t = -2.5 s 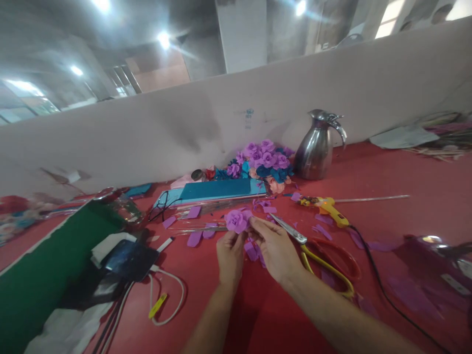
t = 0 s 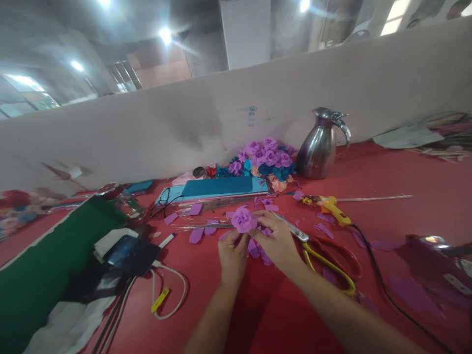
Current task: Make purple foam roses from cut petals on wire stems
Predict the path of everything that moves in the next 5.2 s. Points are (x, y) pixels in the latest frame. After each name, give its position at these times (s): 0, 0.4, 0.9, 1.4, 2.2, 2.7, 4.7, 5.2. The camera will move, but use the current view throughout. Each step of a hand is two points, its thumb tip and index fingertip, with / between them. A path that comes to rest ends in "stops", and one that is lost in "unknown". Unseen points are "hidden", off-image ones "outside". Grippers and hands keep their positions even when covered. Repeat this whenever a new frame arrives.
purple foam rose on wire stem: (244, 219) (248, 219) (239, 213) (245, 211) (243, 215) (242, 218) (235, 222) (227, 219)
large scissors with yellow and red handles: (315, 251) (315, 251) (315, 251) (315, 251) (315, 251) (315, 251) (315, 251) (298, 267)
left hand: (249, 232)/(252, 240) (251, 234)/(256, 239) (251, 228)/(254, 222) (248, 227)/(247, 223) (242, 228)/(243, 225) (246, 230)/(242, 230) (240, 224)/(241, 218) (235, 223)/(233, 219)
right hand: (248, 223)/(242, 226) (249, 224)/(243, 226) (248, 225)/(245, 219) (249, 221)/(249, 223) (249, 225)/(244, 229) (244, 226)/(246, 231) (315, 246)/(309, 238) unknown

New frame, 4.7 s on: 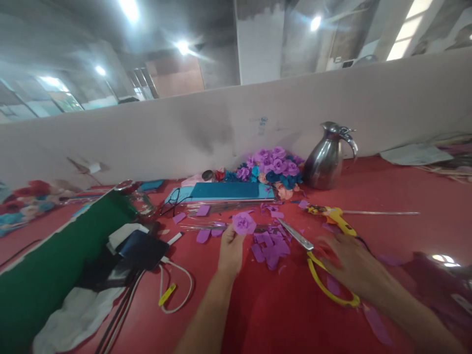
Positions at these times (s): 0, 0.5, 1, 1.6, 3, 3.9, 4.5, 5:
purple foam rose on wire stem: (243, 223) (236, 220) (234, 220) (240, 222) (246, 226) (253, 226) (258, 230) (259, 232)
large scissors with yellow and red handles: (319, 260) (302, 273) (282, 289) (284, 291) (320, 252) stops

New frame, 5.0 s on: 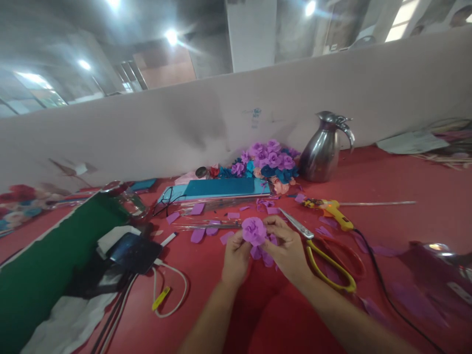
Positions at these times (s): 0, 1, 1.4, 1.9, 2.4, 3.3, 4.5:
purple foam rose on wire stem: (254, 231) (255, 236) (246, 228) (255, 230) (255, 240) (250, 216) (168, 216)
left hand: (260, 237)/(263, 234) (260, 239)/(262, 245) (252, 232)/(254, 230) (251, 233)/(259, 236) (254, 237)/(259, 234) (256, 230)/(256, 229) (183, 217)/(179, 222)
right hand: (255, 237)/(252, 232) (256, 240)/(254, 238) (253, 236)/(251, 222) (256, 237)/(253, 230) (255, 238)/(254, 239) (256, 229)/(254, 225) (254, 238)/(247, 239)

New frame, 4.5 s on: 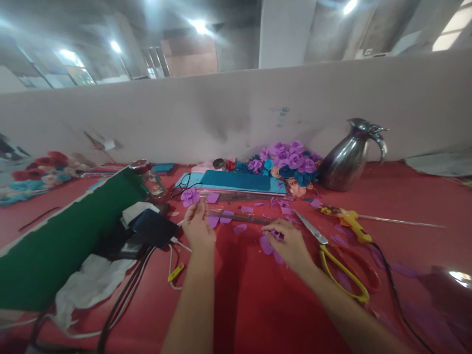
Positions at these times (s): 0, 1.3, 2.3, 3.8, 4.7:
purple foam rose on wire stem: (190, 198) (247, 202) (272, 215) (267, 215) (268, 224)
purple foam petal: (276, 235) (268, 221) (270, 228) hidden hidden
left hand: (204, 201)/(199, 206) (251, 213)/(249, 212) (271, 227)/(272, 227) (270, 224)/(271, 223) (262, 225)/(265, 221)
right hand: (268, 232)/(261, 232) (273, 224)/(270, 224) (276, 224)/(275, 227) (273, 226)/(277, 220) (279, 222)/(279, 227)

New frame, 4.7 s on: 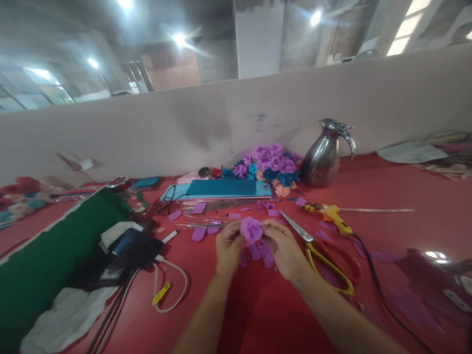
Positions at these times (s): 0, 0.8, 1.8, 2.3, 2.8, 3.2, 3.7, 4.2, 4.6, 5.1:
purple foam rose on wire stem: (251, 230) (245, 227) (166, 217) (188, 210) (188, 210) (234, 222) (239, 222) (235, 220) (232, 220) (216, 215)
left hand: (247, 232)/(250, 227) (248, 231)/(250, 226) (182, 214)/(179, 222) (197, 213)/(192, 220) (202, 213)/(195, 219) (238, 232)/(230, 232) (243, 233)/(235, 233) (241, 230)/(232, 231) (237, 229)/(229, 230) (222, 224)/(215, 226)
right hand: (261, 228)/(262, 233) (261, 224)/(262, 231) (242, 258)/(240, 256) (276, 227)/(270, 228) (277, 241)/(272, 245) (270, 252)/(271, 236) (269, 250)/(268, 236) (273, 242)/(272, 244) (256, 246)/(253, 239) (244, 252)/(241, 249)

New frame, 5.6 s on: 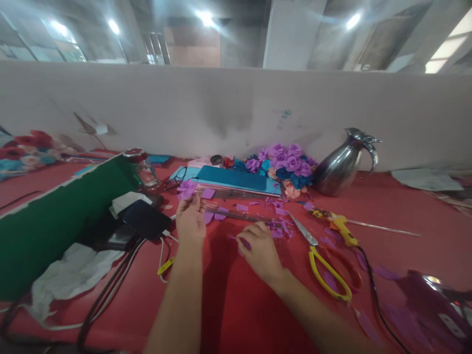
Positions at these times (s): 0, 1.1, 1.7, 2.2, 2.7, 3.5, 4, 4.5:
purple foam rose on wire stem: (187, 189) (150, 202) (159, 198) (175, 195) (186, 198) (186, 200) (243, 201) (240, 207)
purple foam petal: hidden (203, 218) (203, 218) (205, 217) (207, 213) (213, 203) (258, 223) (259, 223)
left hand: (201, 194)/(194, 198) (163, 204)/(160, 210) (169, 201)/(168, 207) (186, 200)/(181, 206) (197, 203)/(191, 207) (198, 204)/(191, 207) (250, 211)/(245, 210) (260, 222)/(251, 219)
right hand: (240, 237)/(237, 241) (209, 223)/(210, 225) (209, 225)/(206, 221) (211, 217)/(207, 217) (214, 213)/(212, 218) (214, 206)/(213, 206) (256, 222)/(258, 222) (261, 222)/(260, 223)

